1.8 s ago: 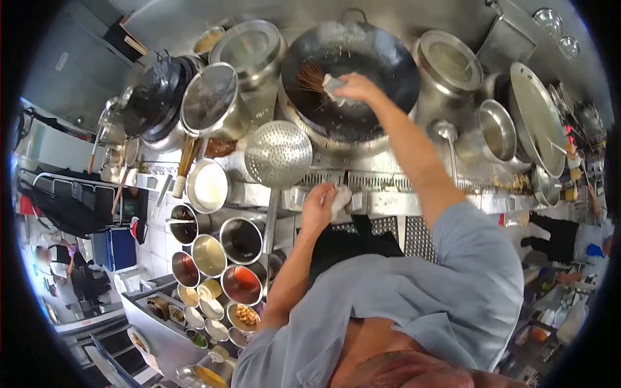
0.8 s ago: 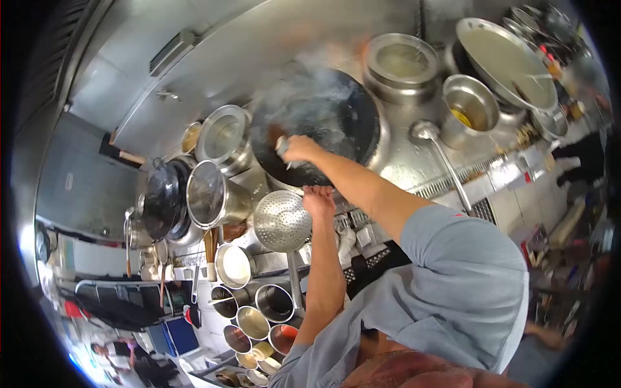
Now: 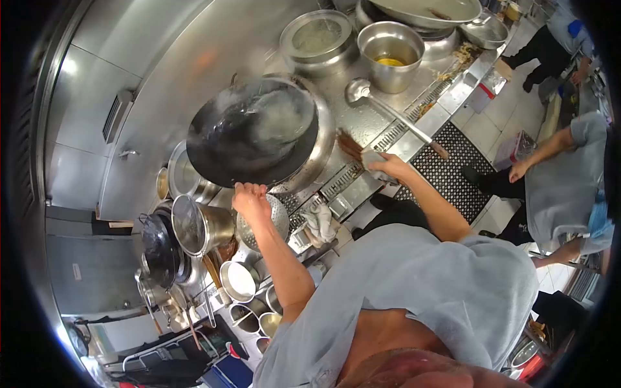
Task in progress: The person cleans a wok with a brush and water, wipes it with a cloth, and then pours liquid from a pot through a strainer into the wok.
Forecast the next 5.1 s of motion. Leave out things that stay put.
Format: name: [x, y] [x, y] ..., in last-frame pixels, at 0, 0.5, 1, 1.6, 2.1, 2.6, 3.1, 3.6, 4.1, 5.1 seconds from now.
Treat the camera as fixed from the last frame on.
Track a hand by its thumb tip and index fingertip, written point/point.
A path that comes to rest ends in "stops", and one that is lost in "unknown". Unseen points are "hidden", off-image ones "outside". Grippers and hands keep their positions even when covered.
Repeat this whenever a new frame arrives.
black two-handled wok: [252, 134] [249, 118] [259, 97] [259, 136] [252, 134] [250, 132] [250, 135] [251, 130] stops
bamboo wok brush with wrapped handle: [364, 156] [386, 159] [286, 145] [289, 53] [238, 108] [250, 62] [249, 63] [277, 67] [274, 90] [281, 135]
left hand: [239, 182]/[244, 193] [232, 153]/[243, 159] [268, 154]/[272, 164] [261, 195]/[266, 202] [265, 180]/[271, 184] [287, 173]/[283, 173] [289, 174]/[285, 176] stops
right hand: [369, 168]/[371, 161] [393, 172]/[391, 165] [313, 164]/[302, 139] [307, 70]/[308, 60] [245, 122]/[247, 116] [259, 79]/[259, 72] [252, 80]/[255, 70] [286, 78]/[284, 70] [279, 99]/[280, 91] [289, 133]/[286, 130]

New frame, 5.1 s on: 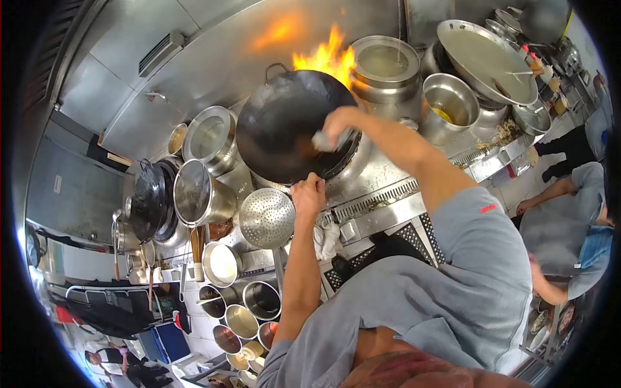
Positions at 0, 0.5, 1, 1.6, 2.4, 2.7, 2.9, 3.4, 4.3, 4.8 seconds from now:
black two-handled wok: [297, 127] [299, 128] [307, 130] [304, 132] [287, 128] [288, 127] [284, 128] [284, 130] [280, 127] [280, 125]
bamboo wok brush with wrapped handle: [318, 143] [396, 174] stops
long steel ladle: [409, 126] [409, 126] [409, 126] [409, 126] [409, 126] [409, 126] [409, 126] [449, 142] [343, 129] [342, 132]
left hand: [321, 182]/[318, 184] [317, 183]/[313, 186] [269, 191]/[266, 190] [259, 187]/[254, 184] [244, 179]/[240, 176] [245, 170]/[237, 167] [212, 162]/[220, 166] [221, 167]/[229, 172] [228, 167]/[241, 166] [231, 167]/[241, 165]
right hand: [333, 145]/[329, 141] [397, 194]/[405, 171] [387, 248]/[385, 232] [391, 237]/[388, 233] [388, 235]/[386, 232] [389, 237]/[387, 236] [392, 245]/[391, 244] [440, 187]/[442, 173] [376, 142]/[372, 125] [370, 134]/[366, 123]

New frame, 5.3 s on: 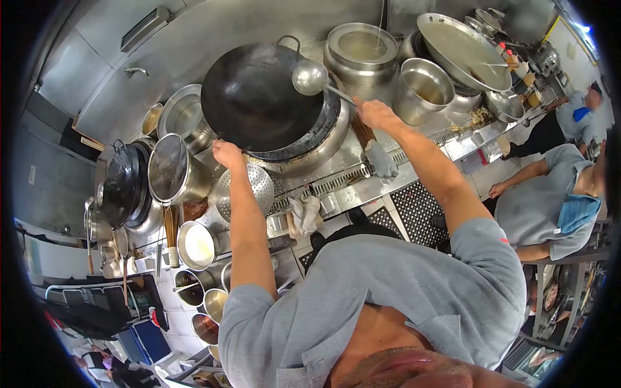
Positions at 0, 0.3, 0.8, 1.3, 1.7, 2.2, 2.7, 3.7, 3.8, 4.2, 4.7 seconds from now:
black two-handled wok: [262, 97] [263, 97] [262, 99] [262, 100] [264, 103] [265, 103] [275, 104] stops
long steel ladle: [339, 93] [341, 98] [337, 83] [335, 100] [353, 74] [382, 108] [397, 137] [404, 148] [403, 149] [385, 112] [307, 81]
left hand: [215, 140]/[223, 139] [215, 141]/[223, 139] [210, 137]/[220, 137] [207, 137]/[217, 137] [203, 133]/[213, 134] [203, 132]/[213, 133] [271, 154]/[276, 154] [294, 145]/[301, 146] [292, 146]/[299, 147] [283, 159]/[283, 160] [304, 149]/[300, 151]
right hand: [358, 109]/[353, 97] [362, 113]/[357, 102] [362, 104]/[357, 91] [358, 111]/[352, 105] [369, 92]/[368, 80] [393, 127]/[393, 119] [404, 156]/[406, 148] [434, 199]/[429, 201] [435, 188]/[425, 188] [397, 167]/[400, 160] [318, 119]/[317, 104]

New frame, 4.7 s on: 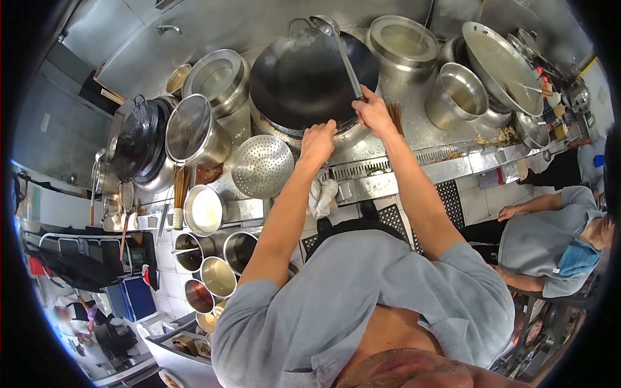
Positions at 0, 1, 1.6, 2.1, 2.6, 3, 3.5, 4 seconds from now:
black two-handled wok: [313, 80] [313, 80] [313, 80] [313, 80] [313, 80] [314, 79] [313, 85] [303, 119]
long steel ladle: [346, 64] [328, 67] [346, 73] [346, 71] [346, 79] [383, 64] [404, 84] [394, 93]
left hand: [334, 131]/[330, 132] [333, 130]/[332, 129] [334, 131]/[330, 132] [334, 131]/[331, 132] [334, 132]/[331, 131] [312, 130]/[321, 126] [300, 127]/[302, 133] [234, 126]/[228, 141]
right hand: [354, 104]/[355, 88] [334, 107]/[331, 95] [356, 110]/[352, 99] [356, 112]/[353, 99] [358, 116]/[355, 103] [376, 116]/[379, 112] [402, 121]/[400, 119] [417, 126]/[419, 110]

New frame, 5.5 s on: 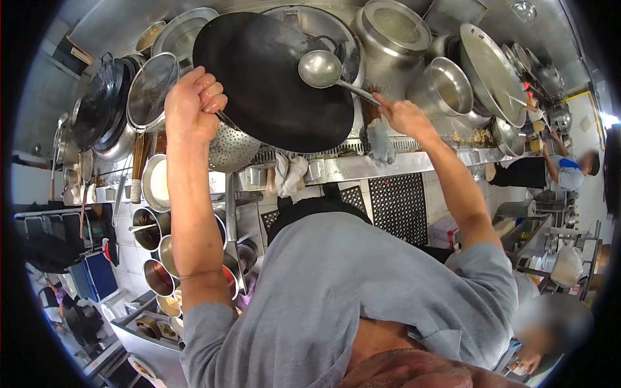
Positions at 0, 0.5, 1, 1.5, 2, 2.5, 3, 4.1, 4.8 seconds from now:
black two-handled wok: [273, 82] [270, 89] [269, 89] [266, 94] [263, 94] [257, 102] [259, 103] [285, 77] [294, 50]
long steel ladle: [355, 90] [357, 80] [354, 98] [349, 98] [349, 95] [341, 88] [353, 89] [390, 75] [337, 38]
left hand: [203, 67]/[194, 83] [191, 70]/[182, 85] [190, 70]/[182, 86] [179, 72]/[171, 88] [173, 70]/[169, 83] [161, 79]/[158, 93] [166, 87]/[164, 101] [221, 123]/[230, 124] [302, 99]/[303, 103]
right hand: [384, 108]/[378, 94] [387, 103]/[383, 87] [384, 117]/[377, 104] [378, 116]/[372, 101] [375, 118]/[370, 103] [373, 117]/[369, 97] [381, 116]/[377, 100] [387, 114]/[386, 107] [344, 80]/[344, 58]

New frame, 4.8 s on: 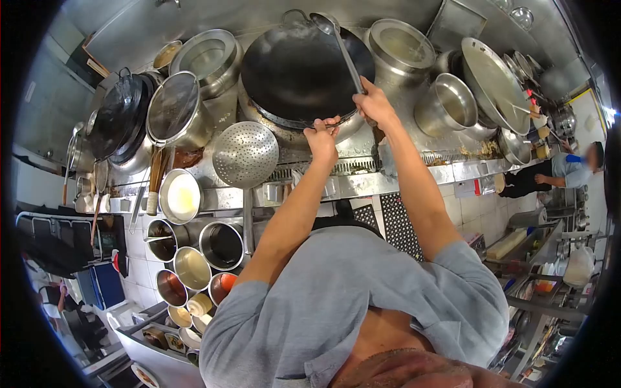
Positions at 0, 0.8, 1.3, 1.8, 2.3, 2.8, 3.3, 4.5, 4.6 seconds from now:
long steel ladle: [347, 60] [338, 64] [337, 60] [353, 76] [360, 90] [352, 95] [352, 97] [437, 134] [436, 139]
white cloth: [300, 180] [300, 180] [300, 180] [300, 180] [300, 180] [300, 180] [299, 166] [383, 135] [389, 146]
left hand: [317, 118]/[318, 122] [318, 118]/[319, 123] [317, 118]/[319, 123] [317, 118]/[327, 122] [315, 118]/[327, 121] [288, 158]/[281, 154] [312, 199]/[303, 175] [318, 134]/[305, 128] [319, 141]/[308, 134]
right hand: [355, 100]/[355, 79] [350, 101]/[350, 82] [347, 96]/[348, 78] [355, 121]/[361, 100] [362, 139]/[368, 117] [358, 136]/[362, 119] [357, 136]/[362, 120] [433, 184]/[434, 183] [433, 190]/[434, 189]

